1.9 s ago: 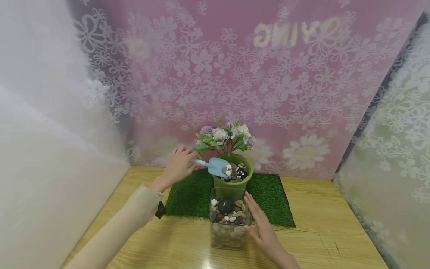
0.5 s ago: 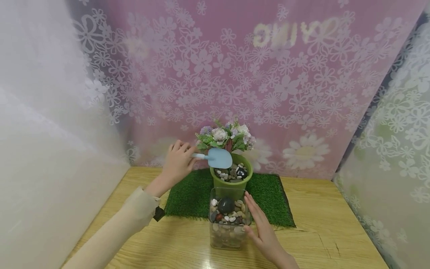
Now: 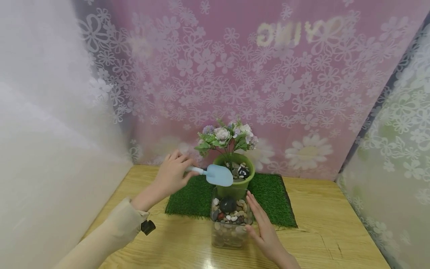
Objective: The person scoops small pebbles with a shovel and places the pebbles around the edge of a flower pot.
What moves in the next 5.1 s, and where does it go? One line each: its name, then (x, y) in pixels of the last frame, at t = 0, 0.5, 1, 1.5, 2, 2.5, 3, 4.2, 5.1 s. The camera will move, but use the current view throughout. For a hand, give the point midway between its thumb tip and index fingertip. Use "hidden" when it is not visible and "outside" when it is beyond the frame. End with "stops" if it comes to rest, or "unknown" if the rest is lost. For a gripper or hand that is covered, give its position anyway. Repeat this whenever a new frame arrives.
light blue plastic shovel: (212, 174) (221, 192) (222, 206) (225, 203) (225, 210) (224, 208) (223, 207) (229, 207) (227, 208)
left hand: (203, 170) (214, 184) (222, 189) (224, 188) (224, 197) (221, 198) (220, 196) (225, 196) (220, 201)

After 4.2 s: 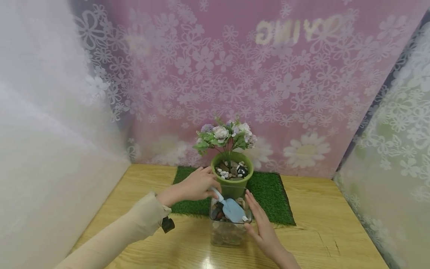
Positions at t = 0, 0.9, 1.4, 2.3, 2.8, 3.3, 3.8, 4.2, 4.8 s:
light blue plastic shovel: (228, 206) (226, 207) (220, 199) (208, 169) (214, 165) (213, 162) (217, 161) (216, 156) (218, 161)
left hand: (224, 195) (219, 200) (211, 195) (200, 167) (209, 160) (209, 156) (213, 152) (209, 152) (209, 160)

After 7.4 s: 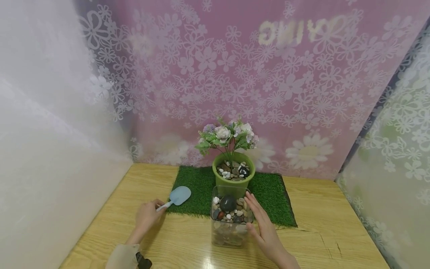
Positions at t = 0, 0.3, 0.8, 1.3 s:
left hand: (170, 207) (174, 213) stops

